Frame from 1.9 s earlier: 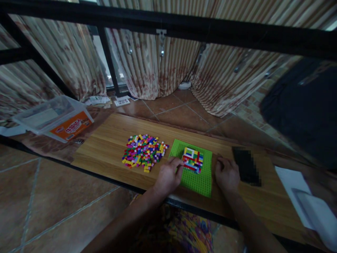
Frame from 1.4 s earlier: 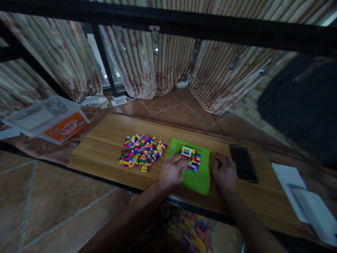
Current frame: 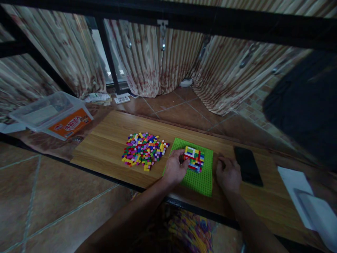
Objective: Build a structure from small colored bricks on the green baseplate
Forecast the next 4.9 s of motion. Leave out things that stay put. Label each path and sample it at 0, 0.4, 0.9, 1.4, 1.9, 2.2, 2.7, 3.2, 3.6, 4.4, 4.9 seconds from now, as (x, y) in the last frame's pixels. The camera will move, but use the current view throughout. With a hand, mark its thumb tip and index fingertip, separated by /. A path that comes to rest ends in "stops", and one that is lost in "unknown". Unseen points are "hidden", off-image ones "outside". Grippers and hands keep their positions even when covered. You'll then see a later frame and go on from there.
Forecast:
small purple brick: hidden hidden hidden hidden hidden hidden (174, 163) (184, 168) (188, 165) stops
left hand: (187, 160)/(186, 151) (188, 161)/(186, 153) (158, 161)/(159, 159) (159, 160)/(158, 160) (158, 159)/(159, 161) (165, 163)/(165, 163) (176, 166)/(177, 163) (185, 171)/(187, 173) (187, 168)/(190, 165) (189, 164)/(192, 162) (189, 166)/(193, 165)

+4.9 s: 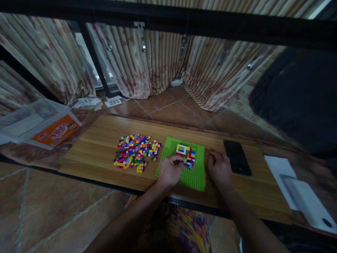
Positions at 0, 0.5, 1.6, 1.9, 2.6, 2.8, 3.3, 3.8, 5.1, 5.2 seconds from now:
small purple brick: (182, 162) (177, 159) hidden hidden hidden hidden (177, 168) (175, 176) (182, 163) (181, 162)
left hand: (181, 163)/(185, 162) (180, 164)/(181, 159) (182, 166)/(182, 163) (181, 166)/(181, 164) (180, 164)/(183, 163) (180, 164)/(183, 163) (177, 169)/(176, 166) (175, 178)/(174, 174) (166, 179)/(164, 181) (166, 179)/(165, 182)
right hand: (211, 157)/(209, 154) (211, 156)/(210, 154) (211, 156)/(210, 154) (211, 156)/(209, 154) (211, 156)/(209, 154) (211, 157)/(210, 154) (211, 161)/(207, 158) (177, 180)/(173, 176) (184, 165)/(181, 162) (184, 166)/(181, 163)

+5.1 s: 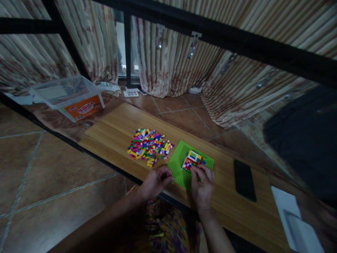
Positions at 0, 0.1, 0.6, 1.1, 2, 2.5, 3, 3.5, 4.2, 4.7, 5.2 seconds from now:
small pink brick: hidden hidden (170, 172) (169, 173) (193, 167) (198, 169) hidden hidden hidden hidden hidden
left hand: (175, 179)/(171, 180) (175, 179)/(172, 182) (171, 173)/(174, 173) (170, 174)/(173, 167) (173, 177)/(175, 174) (174, 177)/(175, 175) (172, 178)/(175, 175) (167, 180)/(171, 177) (147, 167)/(150, 167) (153, 165)/(154, 167) (156, 168)/(156, 167)
right hand: (194, 171)/(191, 168) (194, 172)/(191, 168) (194, 175)/(192, 166) (172, 176)/(169, 171) (194, 170)/(192, 167) (200, 172)/(200, 167) (197, 173)/(199, 165) (194, 175)/(193, 167) (152, 167)/(151, 166) (173, 172)/(171, 168) (196, 177)/(196, 172)

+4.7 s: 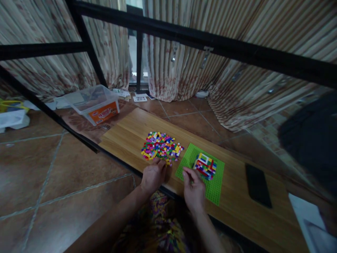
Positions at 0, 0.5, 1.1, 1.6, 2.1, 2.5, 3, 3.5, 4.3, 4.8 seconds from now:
left hand: (165, 166)/(165, 168) (168, 169)/(168, 167) (167, 169)/(166, 167) (167, 169)/(167, 168) (167, 169)/(167, 167) (167, 170)/(167, 167) (167, 170)/(167, 167) (165, 169)/(166, 167) (168, 170)/(168, 165) (172, 165)/(170, 162)
right hand: (185, 172)/(182, 169) (208, 177)/(207, 173) (212, 176)/(208, 172) (208, 170)/(203, 171) (213, 173)/(210, 172) (210, 170)/(209, 171) (209, 170)/(209, 171) (200, 173)/(197, 172) (176, 172)/(173, 171) (214, 177)/(212, 175)

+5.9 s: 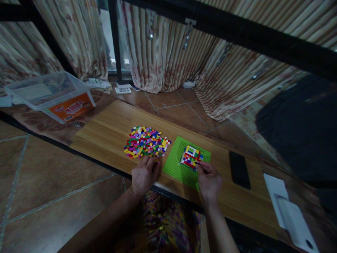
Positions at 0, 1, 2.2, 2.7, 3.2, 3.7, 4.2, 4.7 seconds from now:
small yellow brick: hidden hidden hidden hidden hidden hidden (159, 164) (165, 169)
left hand: (158, 163)/(156, 161) (157, 166)/(158, 162) (155, 163)/(155, 162) (156, 163)/(155, 161) (156, 163)/(156, 161) (155, 163)/(156, 161) (156, 166)/(159, 163) (158, 168)/(159, 168)
right hand: (198, 164)/(198, 163) (167, 168)/(164, 164) (200, 168)/(198, 167) (198, 165)/(197, 164) (199, 164)/(200, 163) (198, 164)/(201, 162) (173, 171)/(169, 165) (168, 172)/(163, 170)

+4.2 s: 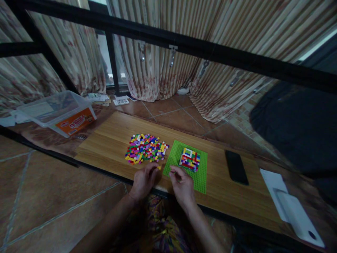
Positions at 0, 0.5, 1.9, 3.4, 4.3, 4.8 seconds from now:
small yellow brick: (159, 168) (164, 172) (198, 166) hidden hidden hidden
left hand: (157, 169)/(159, 167) (158, 172)/(160, 172) (159, 174)/(159, 172) (151, 165)/(153, 160) (153, 167)/(156, 165) (152, 167)/(153, 164)
right hand: (172, 173)/(169, 168) (168, 174)/(164, 173) (198, 167)/(198, 166) (159, 162)/(156, 158) (156, 167)/(153, 163) (159, 168)/(157, 162)

